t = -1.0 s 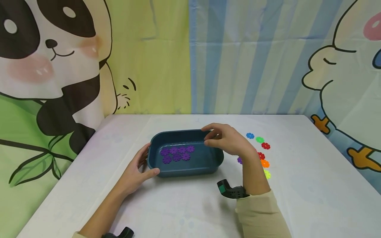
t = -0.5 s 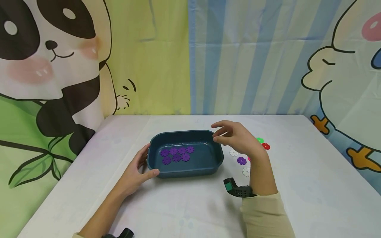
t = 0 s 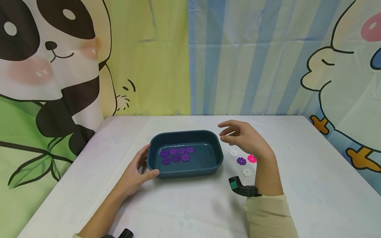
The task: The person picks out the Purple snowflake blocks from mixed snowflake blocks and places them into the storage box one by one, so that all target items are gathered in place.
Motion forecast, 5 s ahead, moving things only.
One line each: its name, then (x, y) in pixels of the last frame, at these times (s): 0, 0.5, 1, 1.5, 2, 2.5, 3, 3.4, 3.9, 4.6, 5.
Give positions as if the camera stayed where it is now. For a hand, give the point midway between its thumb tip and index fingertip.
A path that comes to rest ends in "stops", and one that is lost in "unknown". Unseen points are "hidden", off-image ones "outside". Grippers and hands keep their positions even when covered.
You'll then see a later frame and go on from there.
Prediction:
purple snowflake block: (241, 161) (241, 161) (241, 161) (241, 161) (241, 161) (241, 158) (241, 149) (243, 141) (240, 133) (239, 121) (235, 121)
right hand: (219, 133) (224, 135) (231, 143) (239, 155) (241, 162) (242, 160) (239, 151) (240, 141) (238, 132) (238, 119) (233, 119)

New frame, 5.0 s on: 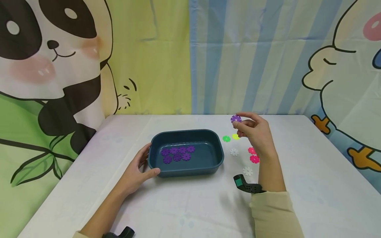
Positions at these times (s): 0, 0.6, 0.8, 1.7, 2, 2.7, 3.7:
purple snowflake block: (236, 120) (224, 121) (219, 122) (197, 128) (191, 134) (192, 149) hidden
right hand: (234, 118) (222, 120) (217, 120) (195, 126) (189, 133) (191, 149) unknown

